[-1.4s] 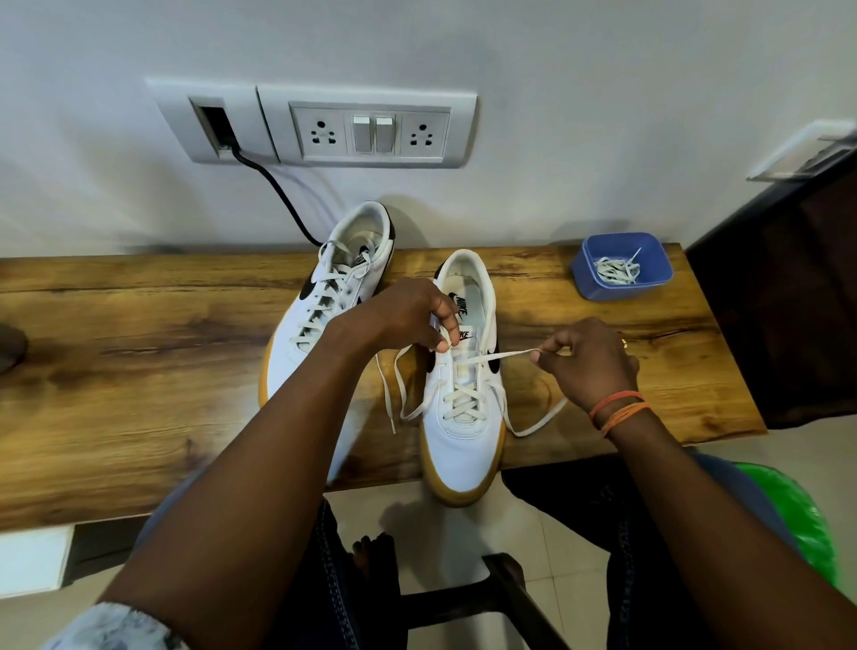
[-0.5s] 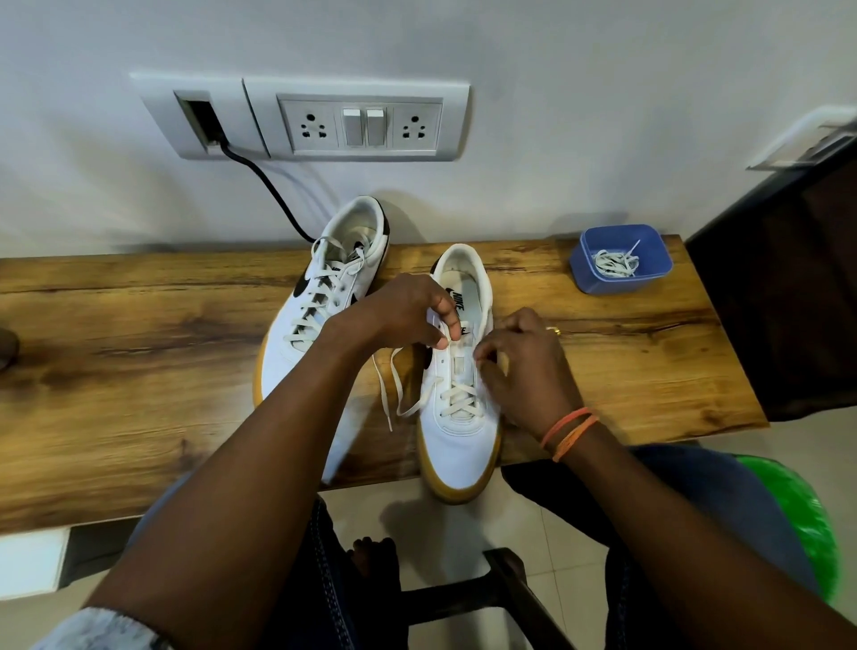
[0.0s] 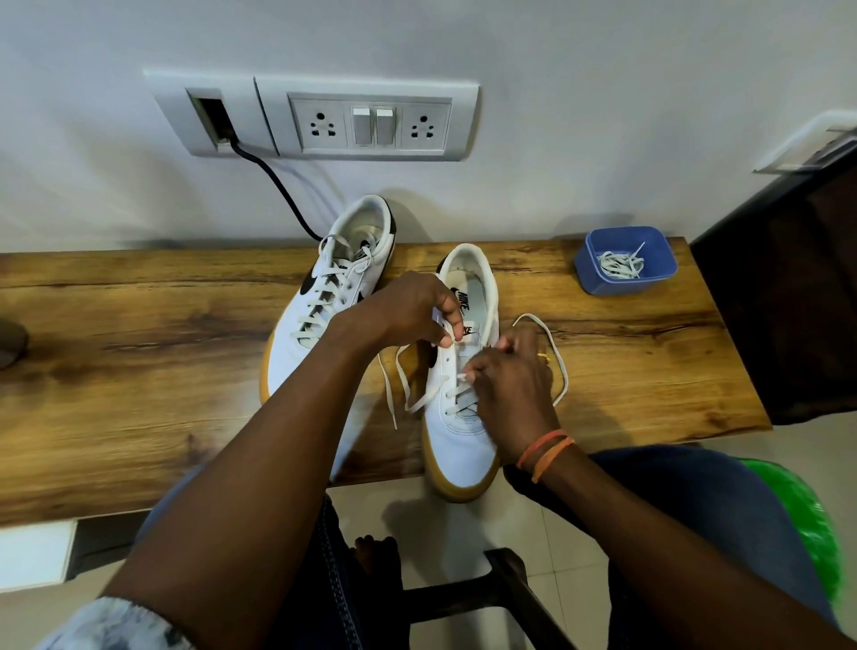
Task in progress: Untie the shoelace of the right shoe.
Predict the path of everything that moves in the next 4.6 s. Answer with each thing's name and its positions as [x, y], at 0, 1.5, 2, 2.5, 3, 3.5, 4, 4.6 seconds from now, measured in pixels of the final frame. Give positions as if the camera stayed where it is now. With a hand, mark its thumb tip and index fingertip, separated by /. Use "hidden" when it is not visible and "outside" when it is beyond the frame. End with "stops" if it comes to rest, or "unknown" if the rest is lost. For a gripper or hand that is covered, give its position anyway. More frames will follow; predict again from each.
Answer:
right hand: [472, 376]/[470, 376] [510, 368]/[511, 367] [472, 379]/[468, 377] [473, 379]/[469, 361] [498, 369]/[496, 361] [505, 365]/[496, 367] [471, 379]/[462, 377] [469, 383]/[463, 377]

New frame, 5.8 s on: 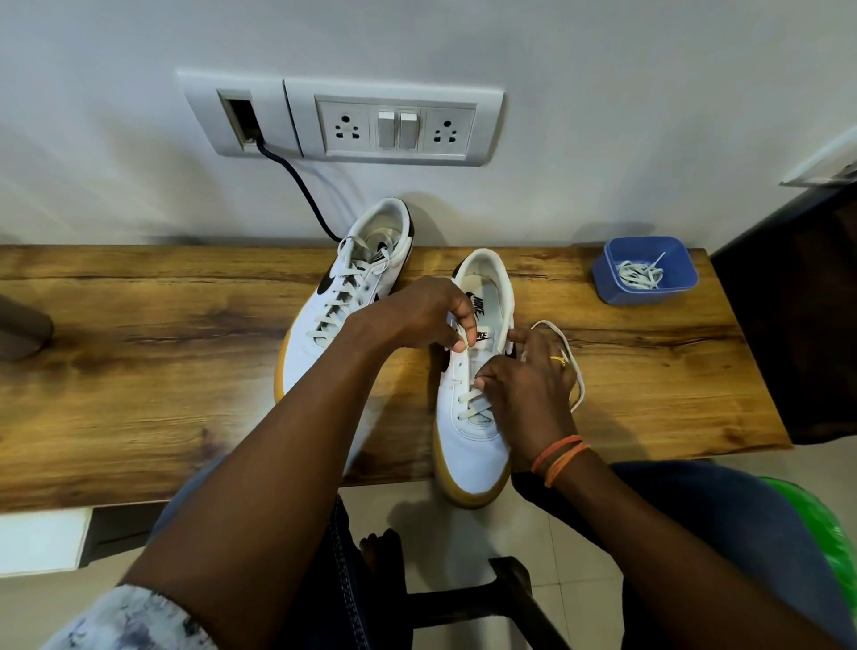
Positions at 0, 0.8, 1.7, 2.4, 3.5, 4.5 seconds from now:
white shoelace: [475, 394] [558, 382] [524, 404] [527, 397] [531, 387] [518, 386]
white Nike sneaker with gum sole: [473, 382] [493, 378] [485, 377] stops
left hand: [463, 349]/[476, 341] [495, 369]/[493, 349] [465, 418]/[463, 401] [506, 393]/[491, 355] [502, 375]/[489, 375] [505, 380]/[493, 384]
right hand: [482, 381]/[479, 379] [624, 376]/[627, 385] [528, 337]/[497, 332] [531, 318]/[501, 314] [502, 316]/[497, 315] [498, 335]/[501, 318]

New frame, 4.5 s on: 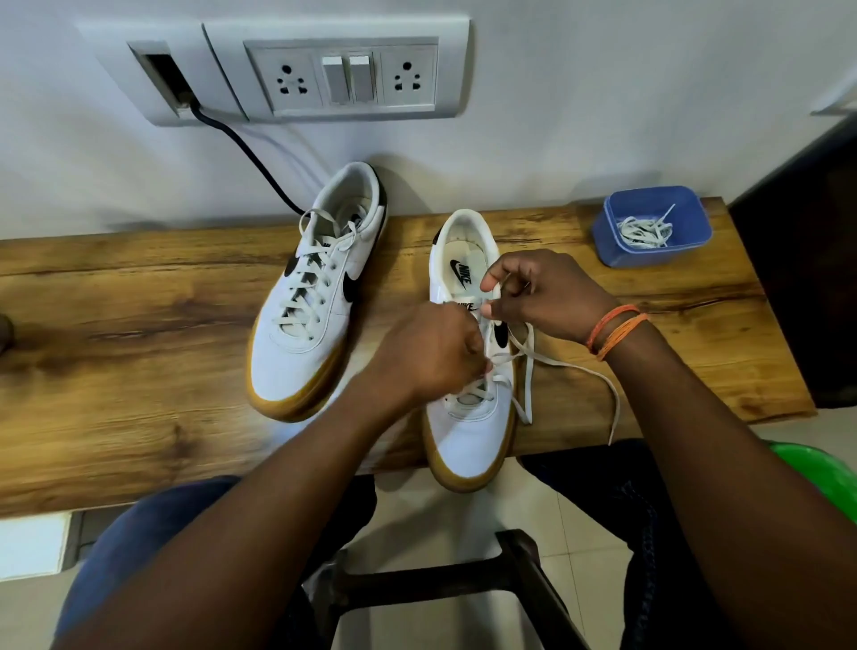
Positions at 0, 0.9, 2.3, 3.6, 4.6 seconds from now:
white shoelace: [503, 366] [489, 373] [465, 389] [498, 381] [487, 381]
left hand: [489, 360]/[476, 366] [476, 355]/[479, 356] [378, 337]/[381, 325] [474, 369]/[465, 358] [465, 382]/[470, 387]
right hand: [481, 311]/[484, 291] [478, 311]/[482, 293] [488, 310]/[480, 307] [476, 277]/[495, 250] [491, 306]/[486, 281]

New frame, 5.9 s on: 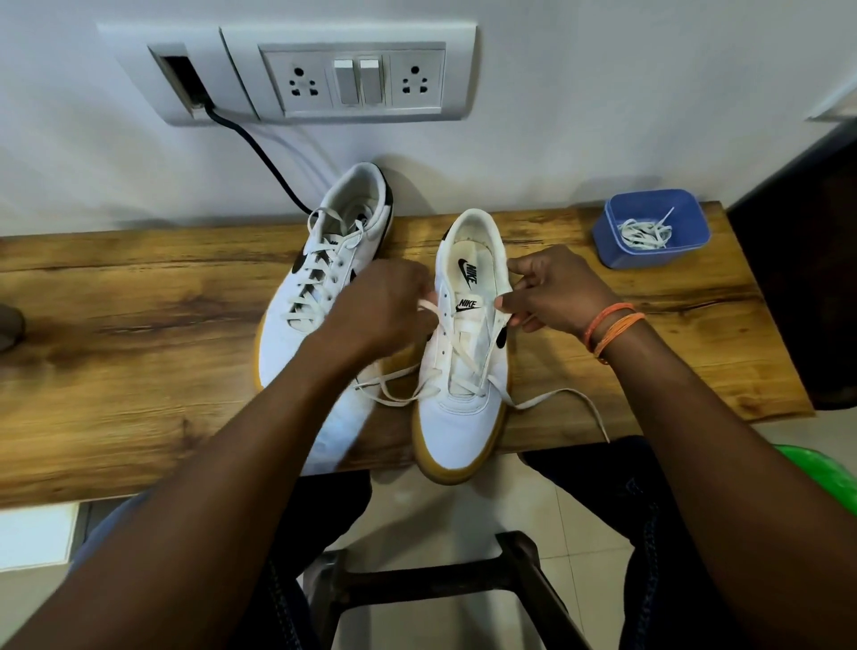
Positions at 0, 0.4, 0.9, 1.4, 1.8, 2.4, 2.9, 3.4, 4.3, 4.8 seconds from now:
white shoelace: [458, 369] [478, 385] [457, 376] [427, 378] [391, 313] [388, 313] [407, 379] [399, 372] [420, 384] [416, 383]
left hand: [431, 315]/[428, 299] [474, 367]/[477, 371] [462, 325]/[476, 305] [457, 324]/[443, 333] [481, 360]/[478, 366] [470, 368]/[477, 374] [419, 332]/[410, 329] [359, 369]/[361, 353] [437, 348]/[456, 334] [439, 353]/[455, 338]
right hand: [499, 305]/[492, 285] [496, 305]/[490, 280] [501, 304]/[493, 284] [501, 306]/[509, 292] [501, 305]/[505, 295] [502, 304]/[502, 297] [507, 307]/[511, 302] [502, 306]/[500, 279] [510, 386]/[505, 389] [510, 365]/[507, 366]

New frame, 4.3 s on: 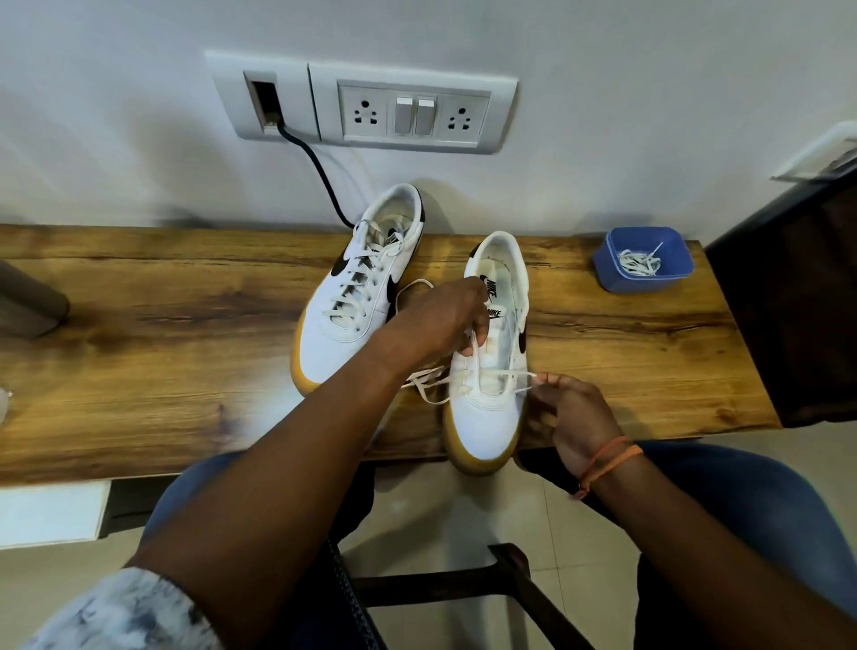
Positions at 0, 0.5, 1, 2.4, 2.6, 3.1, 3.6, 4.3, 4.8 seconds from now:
white shoelace: [449, 379] [444, 379] [444, 375] [444, 380] [495, 367] [464, 378] [529, 400] [416, 335] [480, 395]
left hand: [465, 348]/[484, 336] [467, 353]/[481, 340] [468, 355]/[482, 340] [469, 354]/[482, 340] [469, 355]/[482, 340] [468, 354]/[482, 340] [467, 353]/[482, 339] [499, 371]/[497, 357] [486, 386]/[479, 375]
right hand: [528, 385]/[525, 386] [528, 366]/[526, 367] [498, 383]/[499, 376] [500, 381]/[503, 379] [554, 347]/[554, 351] [502, 374]/[506, 371] [595, 347]/[587, 347] [502, 330]/[524, 357] [511, 342]/[519, 355]

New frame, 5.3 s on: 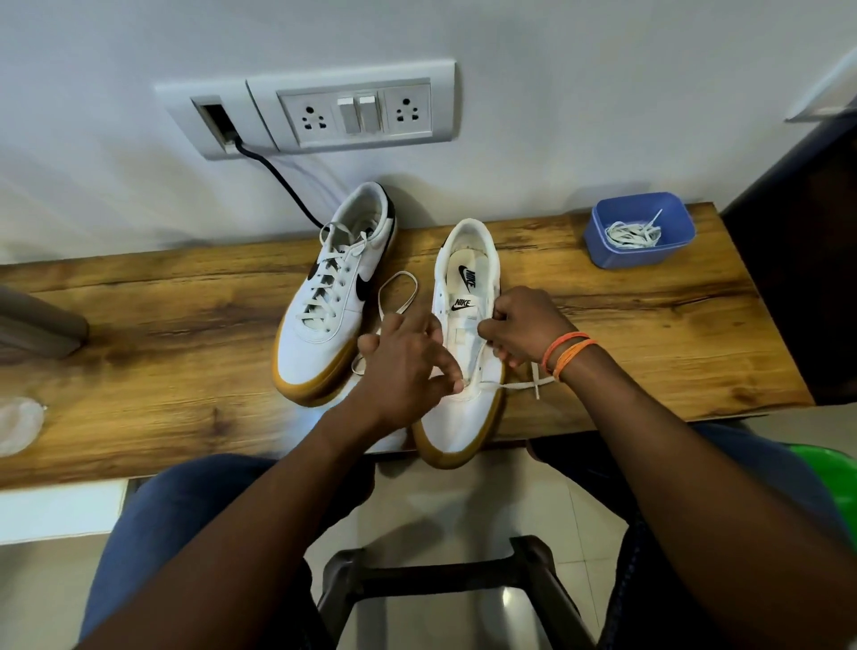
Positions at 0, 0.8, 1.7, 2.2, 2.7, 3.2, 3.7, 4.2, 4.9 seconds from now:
white shoelace: [469, 385] [466, 383] [463, 374] [472, 376] [443, 363] [450, 367] [404, 327] [449, 361] [393, 310]
left hand: [464, 381]/[466, 375] [456, 364]/[452, 350] [447, 353]/[449, 349] [460, 364]/[473, 342] [389, 311]/[406, 292] [445, 339]/[454, 326] [458, 368]/[474, 355] [433, 330]/[445, 304] [442, 350]/[457, 323]

